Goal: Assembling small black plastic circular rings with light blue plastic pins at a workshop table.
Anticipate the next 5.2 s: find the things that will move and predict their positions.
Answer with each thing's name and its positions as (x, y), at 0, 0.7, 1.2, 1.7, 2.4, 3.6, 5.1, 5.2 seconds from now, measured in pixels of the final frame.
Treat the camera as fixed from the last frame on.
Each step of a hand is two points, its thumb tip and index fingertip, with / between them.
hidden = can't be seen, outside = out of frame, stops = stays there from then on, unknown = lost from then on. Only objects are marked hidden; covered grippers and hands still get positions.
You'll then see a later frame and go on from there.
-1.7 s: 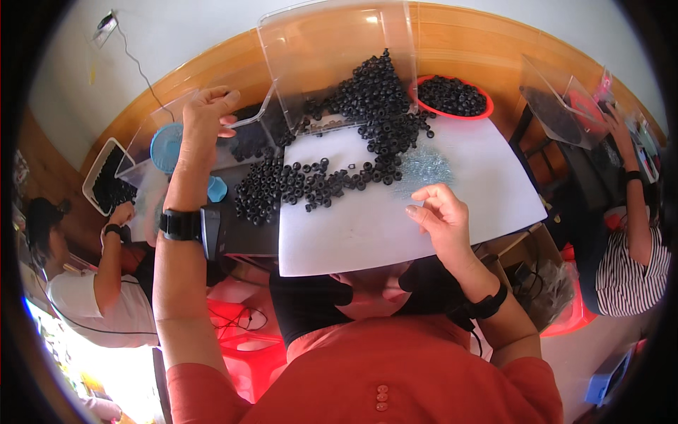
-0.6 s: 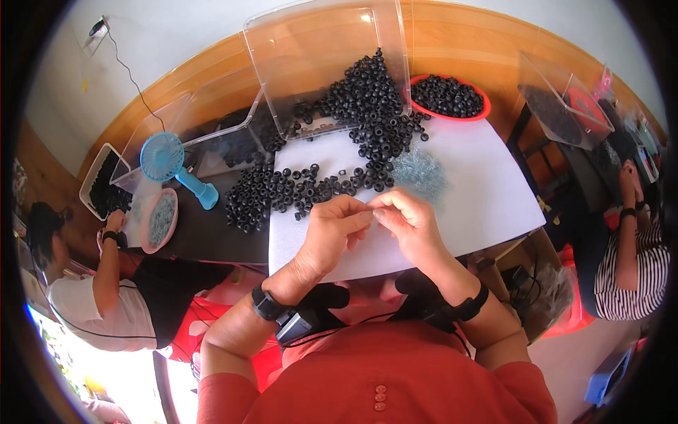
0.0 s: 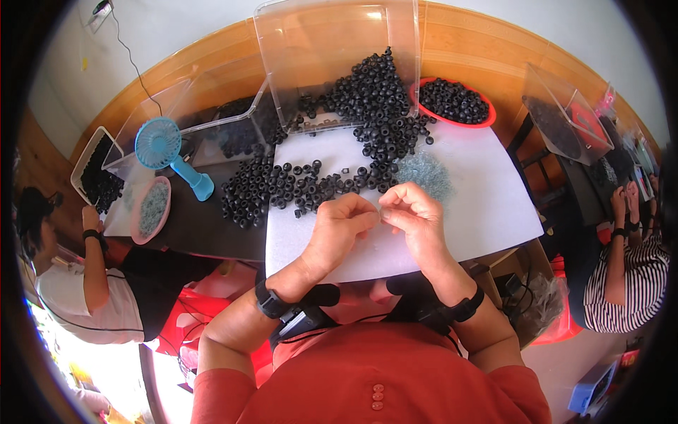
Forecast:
small black plastic ring: hidden hidden hidden (314, 181) (328, 233) (337, 240) (298, 234) (297, 235)
light blue plastic pin: (380, 213) (373, 225) (365, 232) (369, 230) (363, 236) hidden hidden hidden
left hand: (377, 216)/(375, 214) (366, 227)/(370, 234) (308, 213)/(308, 209) (314, 189)/(313, 179) (324, 239)/(327, 228) (337, 246)/(340, 239) (296, 237)/(297, 228) (296, 238)/(297, 228)
right hand: (385, 211)/(385, 205) (375, 230)/(375, 223) (367, 235)/(371, 230) (372, 233)/(377, 229) (369, 236)/(373, 231) (342, 245)/(340, 239) (332, 243)/(330, 237) (331, 244)/(329, 239)

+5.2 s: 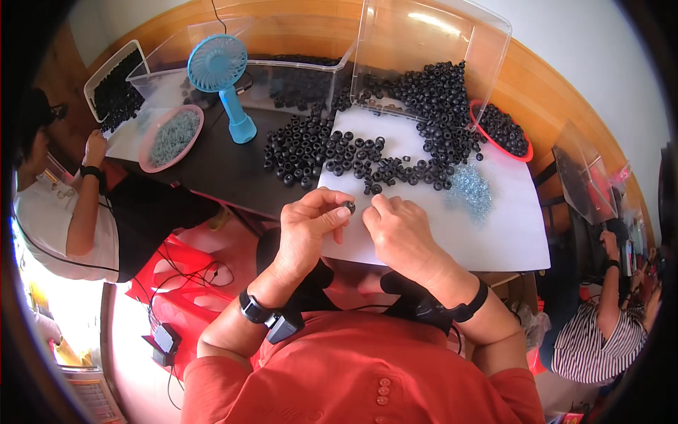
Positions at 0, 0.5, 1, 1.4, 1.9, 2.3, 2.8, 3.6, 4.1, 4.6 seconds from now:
small black plastic ring: (349, 207) (350, 207) (350, 209) (347, 207) (371, 208) stops
left hand: (348, 210)/(350, 200) (348, 212)/(351, 202) (348, 214)/(350, 204) (346, 211)/(347, 200) (368, 215)/(370, 202) (368, 218)/(370, 203) stops
right hand: (375, 225)/(376, 219) (385, 228)/(384, 224) (379, 227)/(380, 225) (384, 228)/(388, 224) stops

